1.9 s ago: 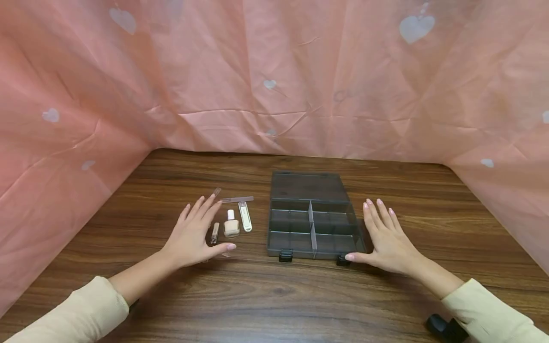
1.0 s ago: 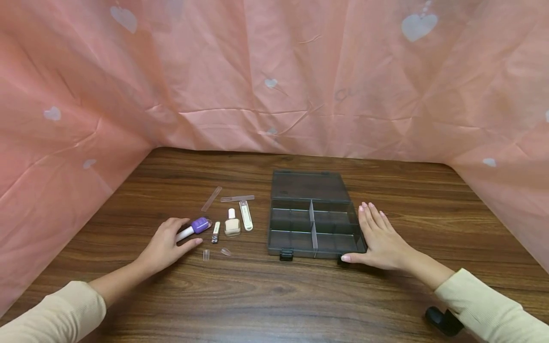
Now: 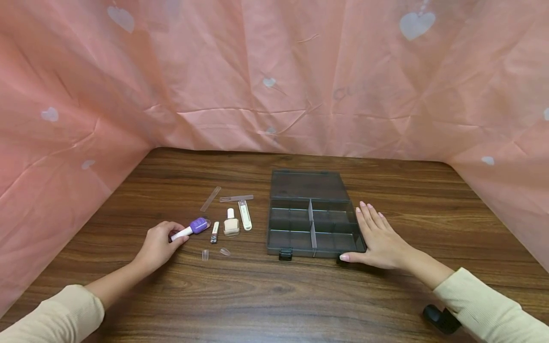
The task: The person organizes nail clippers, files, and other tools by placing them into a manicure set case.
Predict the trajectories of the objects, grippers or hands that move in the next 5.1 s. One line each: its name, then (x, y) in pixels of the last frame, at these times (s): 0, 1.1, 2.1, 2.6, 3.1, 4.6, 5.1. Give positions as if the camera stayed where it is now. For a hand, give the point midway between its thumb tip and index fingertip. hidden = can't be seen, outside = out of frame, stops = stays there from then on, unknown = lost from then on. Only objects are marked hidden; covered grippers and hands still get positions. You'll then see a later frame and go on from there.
purple nail polish bottle: (195, 228) (197, 220) (225, 205) (249, 206) (267, 204) (296, 210) (295, 211)
left hand: (190, 235) (191, 221) (217, 208) (242, 207) (260, 205) (295, 207) (290, 212)

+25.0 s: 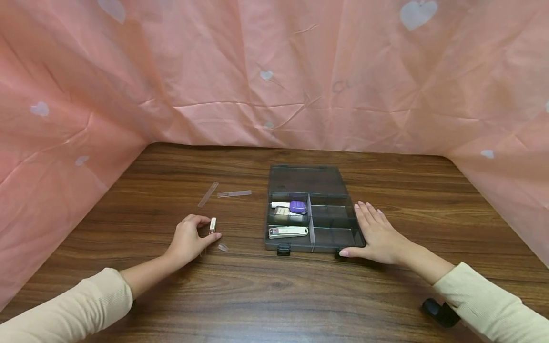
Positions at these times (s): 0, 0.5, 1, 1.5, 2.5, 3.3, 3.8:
small white nail clipper: (213, 227) (211, 224) (211, 223) (214, 220) (231, 217) (258, 222) (277, 227)
left hand: (219, 228) (213, 231) (209, 227) (213, 220) (229, 218) (255, 222) (274, 225)

